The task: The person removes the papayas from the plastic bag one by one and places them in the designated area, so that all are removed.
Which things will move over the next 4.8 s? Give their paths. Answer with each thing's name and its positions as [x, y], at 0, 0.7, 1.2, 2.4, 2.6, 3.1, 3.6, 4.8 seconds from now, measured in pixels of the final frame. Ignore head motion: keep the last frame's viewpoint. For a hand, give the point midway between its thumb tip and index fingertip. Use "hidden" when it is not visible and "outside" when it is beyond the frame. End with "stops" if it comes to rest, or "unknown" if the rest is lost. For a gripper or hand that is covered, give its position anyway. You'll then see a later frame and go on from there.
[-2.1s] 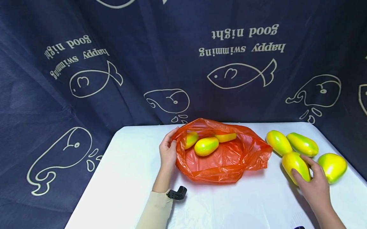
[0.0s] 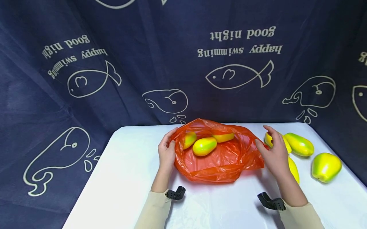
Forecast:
left hand: [175, 134] [176, 134] [175, 135] [203, 139] [207, 140] [210, 143] [207, 146] [206, 145]
right hand: [263, 133] [254, 137] [255, 135] [257, 128] stops

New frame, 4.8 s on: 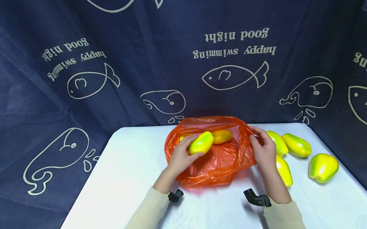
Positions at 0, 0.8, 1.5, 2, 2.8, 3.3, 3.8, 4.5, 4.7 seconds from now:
yellow-green papaya: [201, 144] [173, 127] [156, 134] [158, 140] [159, 141] stops
left hand: [202, 145] [170, 129] [154, 134] [156, 141] [157, 142] [158, 142] [157, 139] [179, 129] [186, 132]

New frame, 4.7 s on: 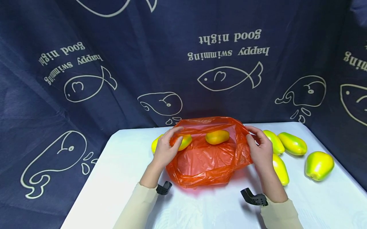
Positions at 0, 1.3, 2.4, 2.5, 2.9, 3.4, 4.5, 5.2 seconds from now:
yellow-green papaya: [184, 142] [183, 141] [184, 142] [185, 141] [185, 138] [175, 130] [142, 136] [143, 142]
left hand: [183, 133] [185, 141] [186, 141] [187, 141] [185, 139] [172, 132] [140, 137] [140, 143]

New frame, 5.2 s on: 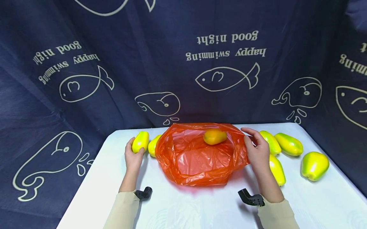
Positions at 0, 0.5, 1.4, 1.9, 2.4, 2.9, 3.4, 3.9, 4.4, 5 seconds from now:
left hand: [137, 144] [140, 145] [139, 144] [144, 133] [173, 131] [200, 137] [206, 135] [210, 136] [212, 136] [213, 138]

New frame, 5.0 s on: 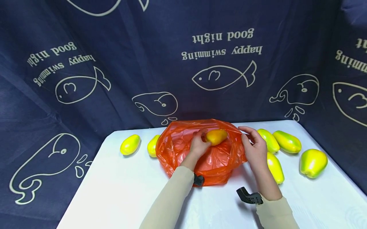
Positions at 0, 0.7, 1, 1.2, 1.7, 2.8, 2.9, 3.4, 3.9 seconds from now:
yellow-green papaya: [216, 137] [216, 137] [214, 140] [215, 141] [210, 143] [169, 149] [165, 150] [143, 156] [134, 165]
left hand: [211, 137] [213, 137] [213, 139] [212, 141] [205, 144] [162, 152] [158, 153] [138, 159] [129, 168]

